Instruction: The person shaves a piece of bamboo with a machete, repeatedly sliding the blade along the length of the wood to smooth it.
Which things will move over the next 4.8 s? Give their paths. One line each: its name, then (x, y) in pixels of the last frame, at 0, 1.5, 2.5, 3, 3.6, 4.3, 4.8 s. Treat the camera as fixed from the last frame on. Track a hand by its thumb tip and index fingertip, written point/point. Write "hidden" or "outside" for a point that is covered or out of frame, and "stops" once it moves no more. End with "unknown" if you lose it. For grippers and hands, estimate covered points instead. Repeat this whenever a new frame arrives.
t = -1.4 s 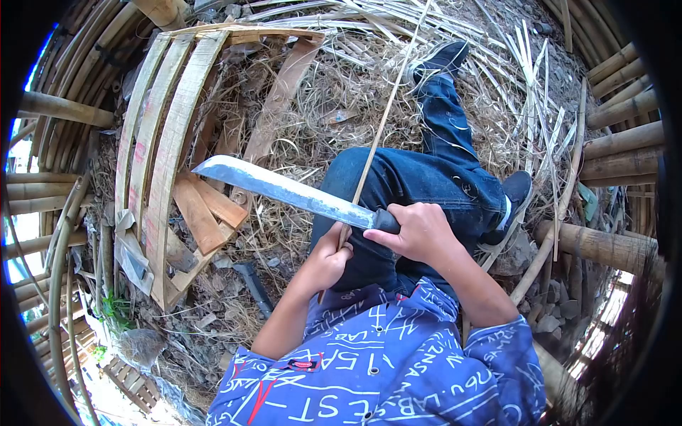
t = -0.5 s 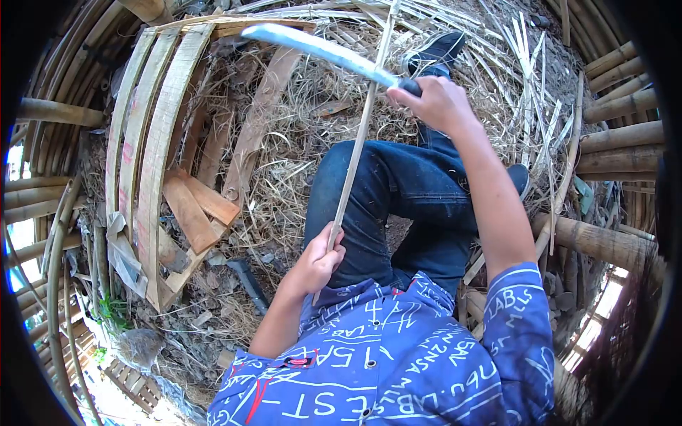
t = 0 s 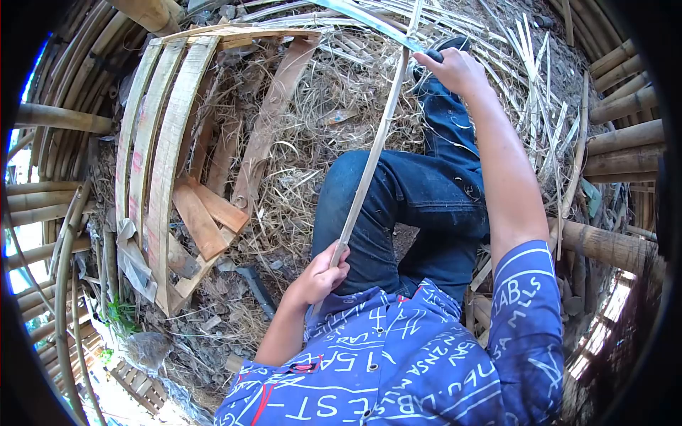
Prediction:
machete with black handle: (382, 27) (328, 192) (393, 54) (341, 131) (355, 111) (408, 73) (351, 149)
long bamboo strip: (385, 128) (397, 143) (394, 137) (401, 133) (396, 135) (412, 135) (408, 119)
left hand: (346, 269)/(342, 258) (350, 259)/(349, 261) (345, 269)/(347, 266) (349, 249)/(356, 261) (353, 255)/(354, 262) (352, 262)/(353, 268) (356, 250)/(350, 250)
right hand: (413, 55)/(442, 65) (386, 222)/(419, 212) (428, 92)/(452, 104) (406, 186)/(427, 186) (410, 148)/(434, 144) (436, 119)/(449, 129) (402, 197)/(428, 196)

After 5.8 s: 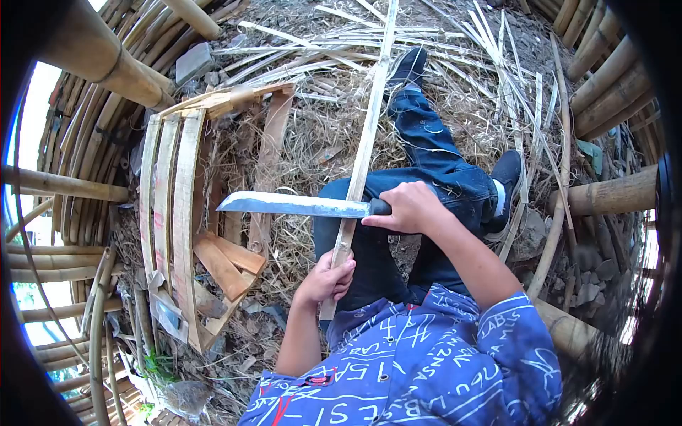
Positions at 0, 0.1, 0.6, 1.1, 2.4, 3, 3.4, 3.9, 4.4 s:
machete with black handle: (309, 206) (311, 205) (333, 134) (331, 112) (316, 151) (335, 95) (346, 108) (314, 192) (360, 93)
long bamboo strip: (369, 136) (367, 140) (362, 150) (359, 152) (358, 144) (359, 149) (369, 151) (367, 145) (377, 160)
left hand: (354, 257)/(346, 261) (356, 261)/(348, 262) (359, 264)/(350, 261) (358, 266)/(350, 263) (356, 244)/(358, 250) (354, 252)/(356, 256) (358, 250)/(359, 255) (362, 241)/(364, 246) (362, 266)/(363, 268)
right hand: (365, 220)/(394, 206) (365, 217)/(395, 203) (380, 153)/(408, 149) (373, 126)/(401, 124) (370, 170)/(399, 167) (371, 107)/(400, 108) (384, 132)/(407, 138) (372, 207)/(404, 200) (390, 111)/(418, 121)

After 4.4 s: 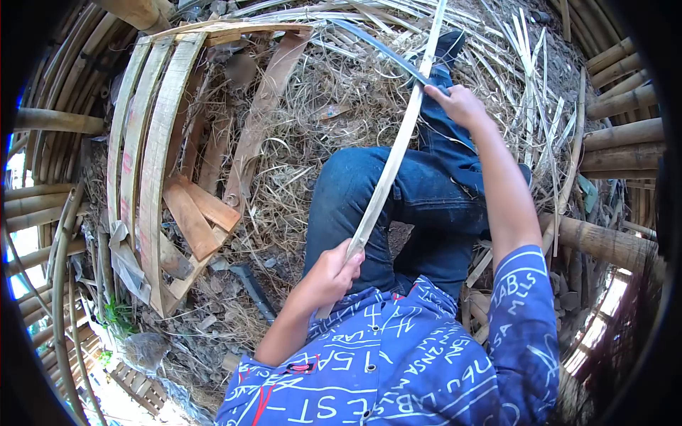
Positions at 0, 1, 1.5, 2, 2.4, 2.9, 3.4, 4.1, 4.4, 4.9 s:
machete with black handle: (394, 58) (391, 68) (406, 59) (460, 66) (393, 101) (415, 71) (432, 62) (451, 72) (500, 60) (391, 135)
long bamboo strip: (404, 138) (401, 149) (398, 156) (402, 163) (401, 158) (407, 153) (406, 159) (395, 173) (399, 172) (400, 162)
left hand: (361, 253)/(361, 256) (344, 284)/(346, 285) (328, 296)/(332, 294) (315, 297)/(319, 296) (326, 293)/(330, 293) (326, 293)/(327, 292) (316, 300)/(319, 297) (284, 331)/(287, 327) (271, 338)/(275, 336) (306, 311)/(309, 317)
right hand: (424, 87)/(447, 106) (430, 106)/(453, 120) (441, 98)/(464, 110) (467, 93)/(482, 111) (441, 145)/(466, 145) (450, 125)/(470, 132) (465, 110)/(482, 127) (478, 106)/(493, 121) (515, 100)/(522, 123) (442, 188)/(464, 187)

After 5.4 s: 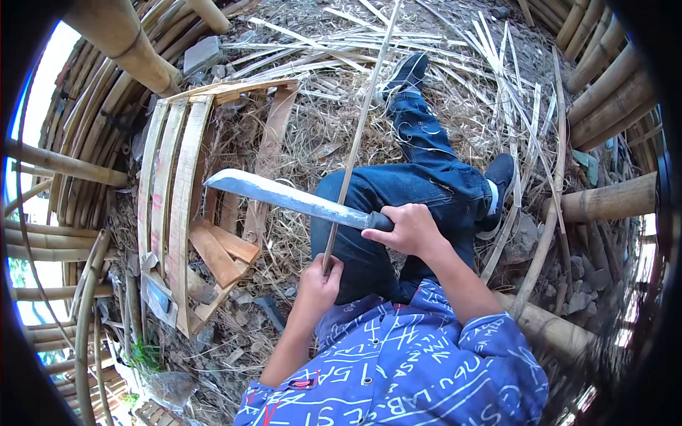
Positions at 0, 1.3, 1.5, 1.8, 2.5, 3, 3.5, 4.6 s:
machete with black handle: (305, 202) (337, 113) (308, 194) (314, 166) (305, 192) (355, 88) (317, 163) (320, 132)
long bamboo strip: (355, 147) (369, 141) (368, 146) (366, 146) (369, 148) (372, 148) (362, 145) (345, 148)
left hand: (338, 259)/(334, 263) (339, 255)/(341, 267) (339, 253)/(341, 264) (339, 253)/(341, 262) (340, 249)/(340, 255) (340, 252)/(340, 257) (334, 239)/(336, 248) (333, 237)/(336, 245)
right hand: (364, 233)/(392, 223) (376, 146)/(401, 153) (362, 214)/(394, 204) (366, 188)/(398, 182) (362, 212)/(394, 201) (389, 115)/(415, 125) (381, 191)/(408, 190) (376, 152)/(394, 146)

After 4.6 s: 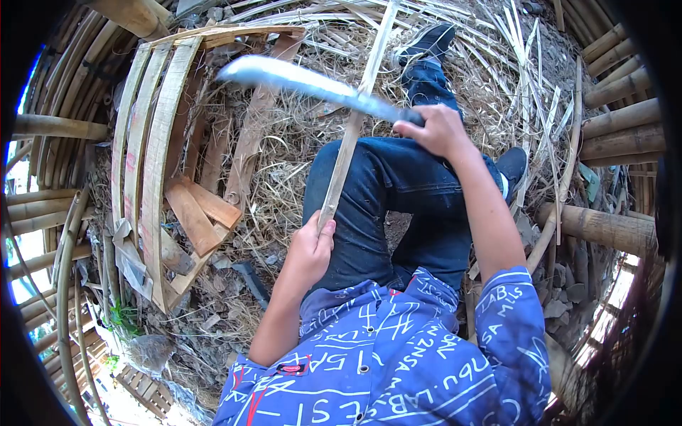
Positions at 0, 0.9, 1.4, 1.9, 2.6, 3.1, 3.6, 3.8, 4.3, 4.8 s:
machete with black handle: (328, 91) (378, 47) (344, 85) (356, 77) (453, 35) (390, 81) (315, 191) (311, 190) (313, 188) (420, 68)
long bamboo strip: (358, 115) (378, 121) (376, 122) (385, 127) (394, 130) (389, 111) (392, 93) (391, 97) (380, 108) (392, 128)
left hand: (331, 219)/(333, 227) (327, 243)/(328, 244) (326, 253)/(329, 259) (324, 263)/(324, 267) (312, 268)/(312, 270) (324, 243)/(315, 246) (336, 232)/(324, 228) (335, 234)/(326, 225) (335, 233)/(323, 222) (336, 255)/(323, 246)
right hand: (394, 125)/(412, 120) (425, 89)/(444, 101) (409, 114)/(430, 112) (416, 109)/(442, 110) (466, 71)/(476, 92) (430, 151)/(449, 164) (380, 233)/(411, 226) (376, 229)/(407, 222) (380, 214)/(418, 202) (455, 112)/(475, 124)

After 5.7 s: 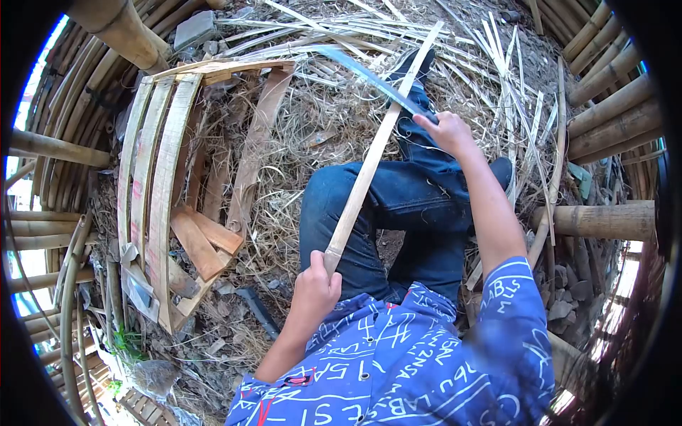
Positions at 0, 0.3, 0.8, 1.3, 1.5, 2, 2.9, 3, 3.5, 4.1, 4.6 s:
machete with black handle: (384, 86) (411, 63) (442, 94) (453, 112) (466, 122) (464, 64) (433, 139) (453, 175) (491, 133) (464, 122) (442, 132)
long bamboo strip: (376, 151) (384, 143) (386, 130) (397, 133) (406, 141) (352, 146) (392, 115) (386, 109) (358, 78) (368, 102) (367, 119)
left hand: (334, 268)/(323, 258) (328, 268)/(320, 258) (310, 294)/(314, 291) (303, 278)/(300, 293) (297, 279)/(293, 289) (304, 279)/(298, 294) (317, 278)/(312, 289) (317, 275)/(312, 287) (315, 272)/(311, 286) (315, 279)/(314, 288) (313, 280)/(313, 286)
right hand: (414, 116)/(437, 130) (434, 105)/(447, 127) (454, 170)/(443, 193) (453, 189)/(440, 209) (445, 187)/(438, 207) (421, 102)/(419, 126) (404, 229)/(413, 231) (418, 229)/(426, 234) (421, 218)/(424, 224) (427, 225)/(434, 233) (416, 234)/(426, 241)

